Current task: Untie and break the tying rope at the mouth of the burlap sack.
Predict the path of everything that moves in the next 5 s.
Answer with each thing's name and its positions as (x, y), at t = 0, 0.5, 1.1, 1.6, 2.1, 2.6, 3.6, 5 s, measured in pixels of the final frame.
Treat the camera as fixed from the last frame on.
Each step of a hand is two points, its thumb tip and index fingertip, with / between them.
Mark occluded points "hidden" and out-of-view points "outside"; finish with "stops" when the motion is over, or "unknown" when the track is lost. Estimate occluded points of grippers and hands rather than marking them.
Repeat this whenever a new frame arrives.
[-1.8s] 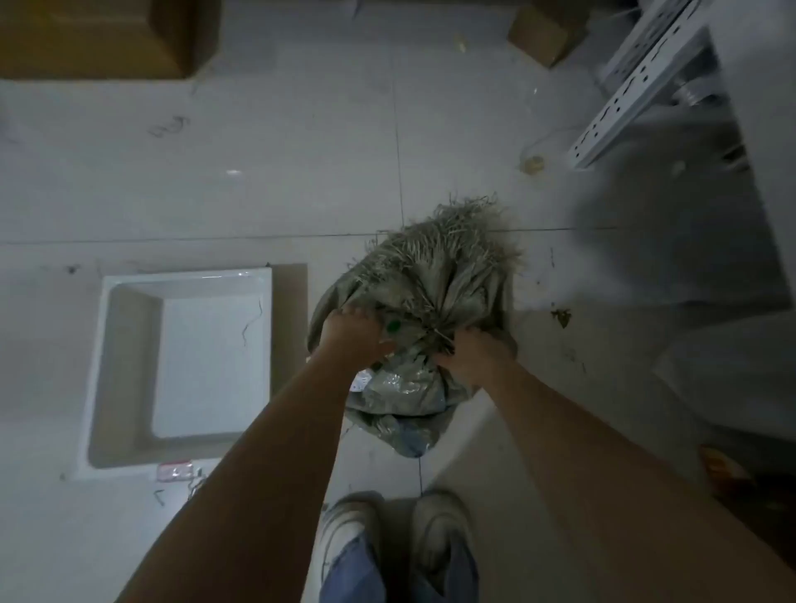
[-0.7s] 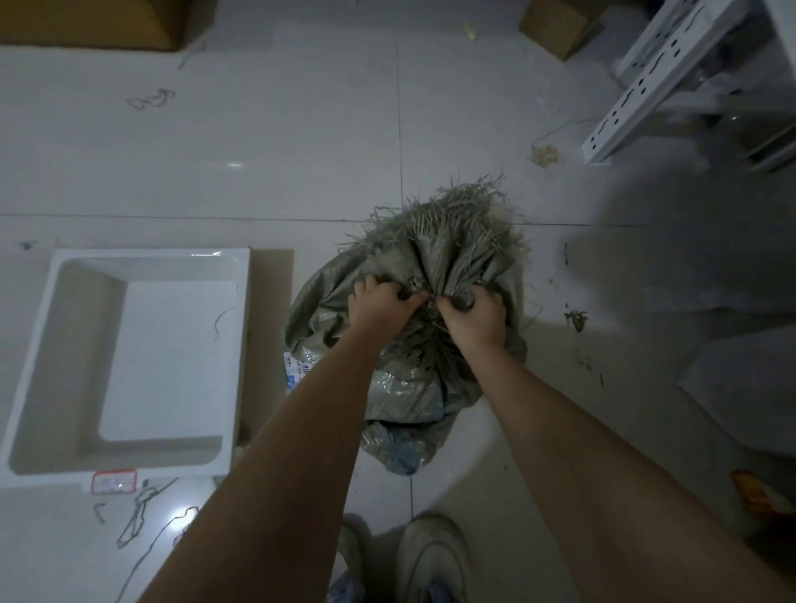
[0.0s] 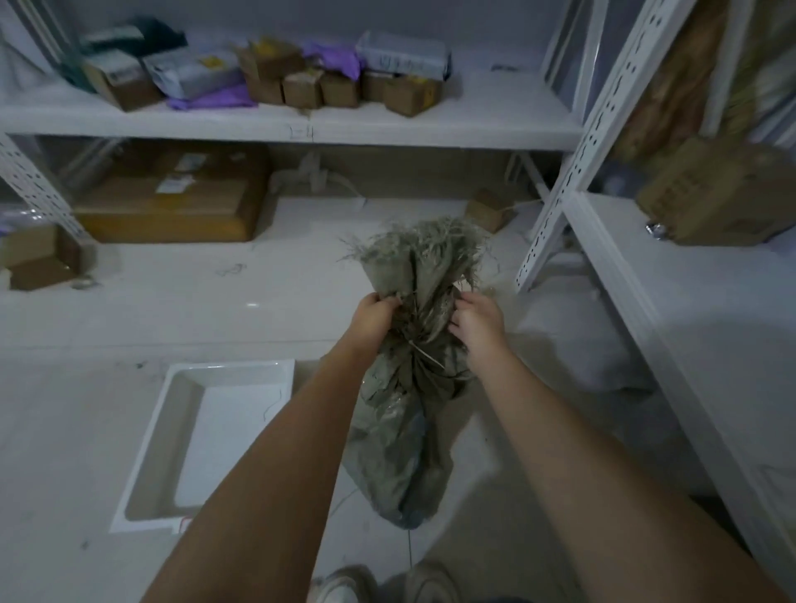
grey-green woven sack: (408, 385) (406, 392) (415, 401) (421, 402) (433, 385) (432, 369) (430, 346) (434, 355)
thin white tying rope: (424, 353) (433, 390) (454, 379) (436, 334) (455, 310) (455, 290) (434, 261) (435, 286)
left hand: (398, 301)/(399, 301) (399, 309)/(407, 296) (465, 346)/(455, 301) (428, 281)/(420, 264) (418, 269)/(403, 286) (434, 297)/(448, 284) (429, 264)/(427, 258) (424, 291)/(434, 279)
right hand: (453, 318)/(452, 298) (402, 305)/(432, 285) (435, 287)/(433, 261) (399, 344)/(412, 279) (410, 324)/(445, 262) (407, 308)/(447, 286) (434, 271)/(430, 262) (435, 287)/(429, 282)

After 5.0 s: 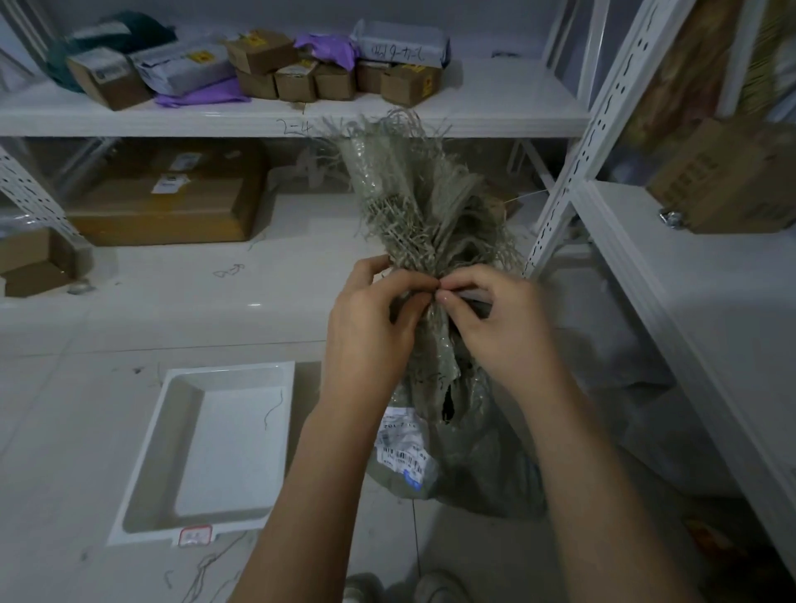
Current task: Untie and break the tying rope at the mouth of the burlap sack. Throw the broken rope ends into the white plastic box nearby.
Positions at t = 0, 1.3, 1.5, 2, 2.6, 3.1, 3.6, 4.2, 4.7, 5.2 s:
grey-green woven sack: (438, 361) (443, 354) (442, 345) (446, 344) (432, 419) (426, 472) (425, 464) (422, 437) stops
thin white tying rope: (438, 287) (436, 280) (435, 275) (440, 268) (412, 356) (409, 428) (350, 389) (303, 405) (240, 461) (236, 507)
left hand: (426, 291)/(436, 277) (427, 274)/(425, 278) (419, 273)/(419, 276) (422, 285)/(420, 283) (411, 357)/(410, 355) (402, 428)/(401, 430) (332, 377)/(333, 378) (292, 401)/(293, 400) (227, 450)/(217, 437) (230, 508)/(220, 502)
right hand: (437, 286)/(431, 280) (444, 283)/(445, 279) (448, 279)/(452, 276) (459, 277)/(463, 270) (414, 353)/(425, 330) (406, 428)/(418, 415) (432, 402)/(450, 388) (314, 386)/(305, 389) (246, 441)/(243, 450) (243, 482)/(245, 476)

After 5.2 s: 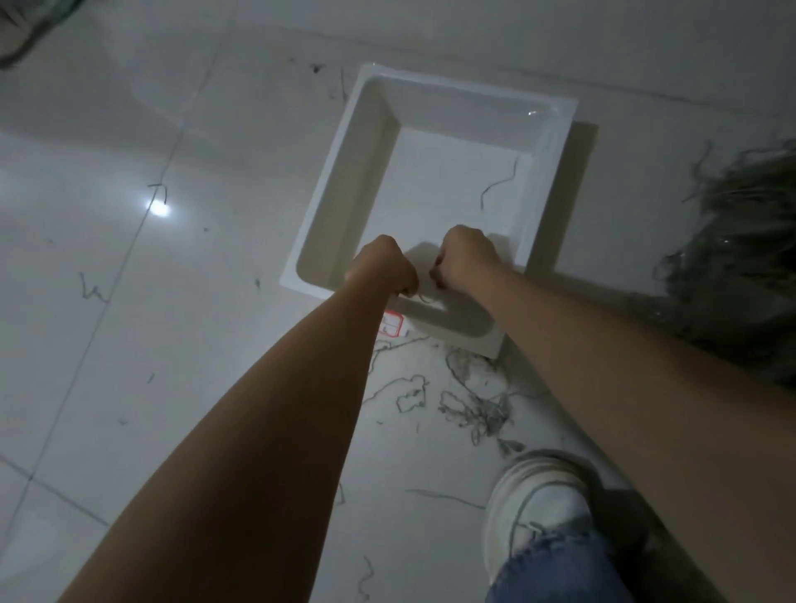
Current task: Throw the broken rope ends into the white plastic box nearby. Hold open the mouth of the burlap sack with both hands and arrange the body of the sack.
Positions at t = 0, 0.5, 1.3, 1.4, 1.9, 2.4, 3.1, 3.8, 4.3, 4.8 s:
grey-green woven sack: (740, 286) (740, 286) (740, 286) (740, 286) (762, 373) outside outside outside outside outside
left hand: (418, 298)/(404, 285) (394, 272)/(389, 266) outside outside outside unknown
right hand: (438, 272)/(440, 264) (459, 257)/(462, 260) outside outside outside unknown

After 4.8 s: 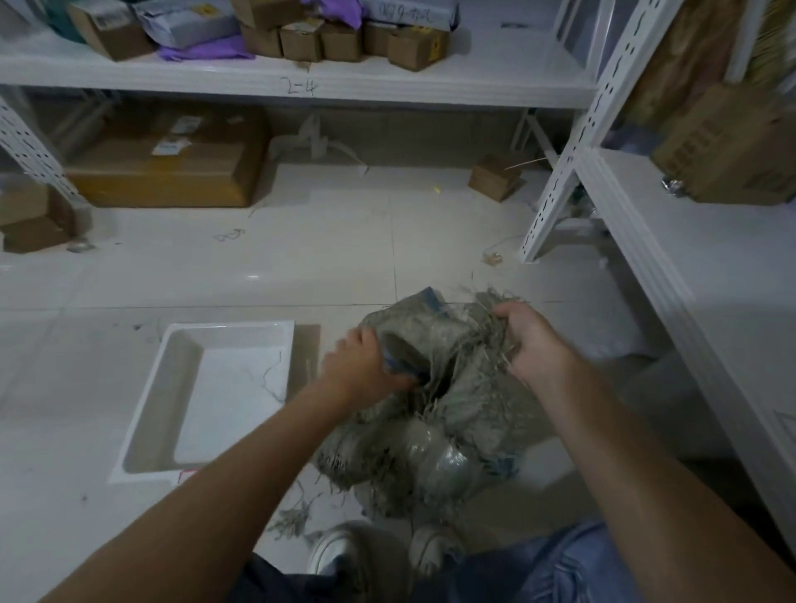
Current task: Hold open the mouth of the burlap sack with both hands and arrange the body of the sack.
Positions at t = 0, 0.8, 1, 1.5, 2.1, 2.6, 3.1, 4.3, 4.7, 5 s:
grey-green woven sack: (429, 398) (437, 393) (448, 402) (413, 409) (406, 392) (401, 395) (396, 417) (373, 426) (389, 417) (400, 435)
left hand: (420, 381)/(377, 329) (391, 378)/(381, 364) (380, 360)/(376, 363) (353, 343)/(352, 347) (340, 386)/(332, 322) (361, 319)/(368, 328) (362, 338)/(351, 354) (402, 352)/(393, 332) (367, 319)/(358, 339) unknown
right hand: (492, 316)/(470, 322) (510, 309)/(487, 305) (540, 271)/(578, 278) (454, 371)/(458, 338) (515, 350)/(497, 350) (460, 360)/(482, 303) (442, 371)/(437, 363) (429, 383)/(452, 370) (499, 360)/(478, 348) (466, 359)/(455, 370)

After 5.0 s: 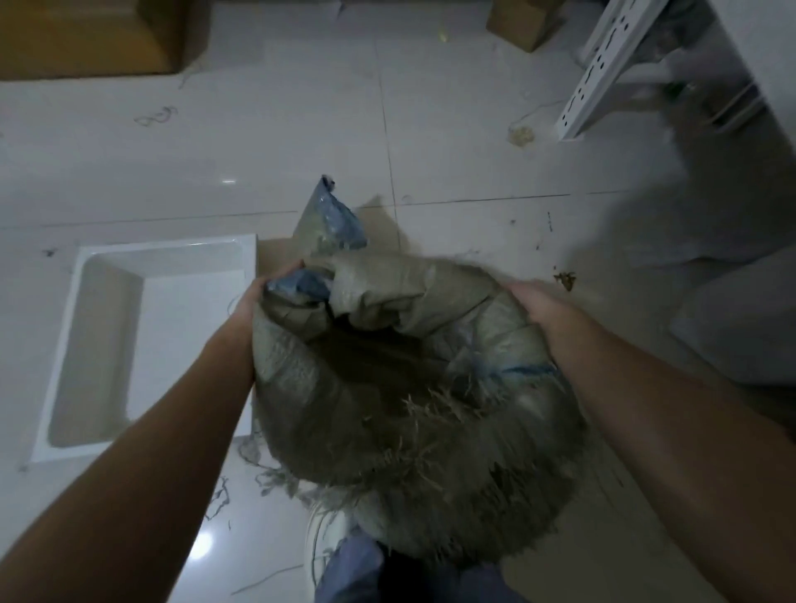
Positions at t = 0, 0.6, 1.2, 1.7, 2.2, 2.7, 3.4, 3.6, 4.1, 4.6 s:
grey-green woven sack: (410, 385) (424, 388) (428, 351) (407, 356) (410, 346) (400, 350) (421, 352) (400, 374) (405, 381) (435, 344)
right hand: (497, 278)/(480, 293) (512, 368)/(546, 320) (532, 311)/(508, 266) (474, 348)/(536, 344) (551, 359)/(557, 353) (447, 340)/(495, 320) (550, 290)/(527, 283) (535, 288)/(515, 307) (445, 371)/(515, 352) (556, 363)/(534, 339)

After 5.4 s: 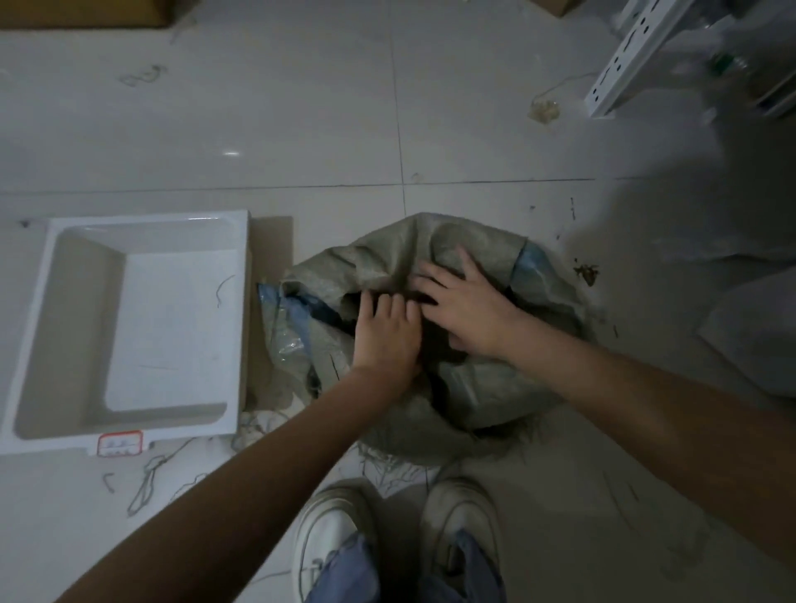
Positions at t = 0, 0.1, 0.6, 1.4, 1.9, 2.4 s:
grey-green woven sack: (429, 336) (423, 331) (420, 347) (421, 337) (414, 324) (403, 322)
left hand: (423, 353)/(407, 299) (408, 375)/(400, 295) (366, 375)/(369, 322) (367, 315)/(382, 247) (335, 381)/(356, 292) (352, 333)/(361, 263)
right hand: (452, 341)/(419, 295) (471, 328)/(426, 257) (502, 285)/(490, 248) (432, 416)/(439, 399) (493, 342)/(469, 266) (452, 363)/(421, 295)

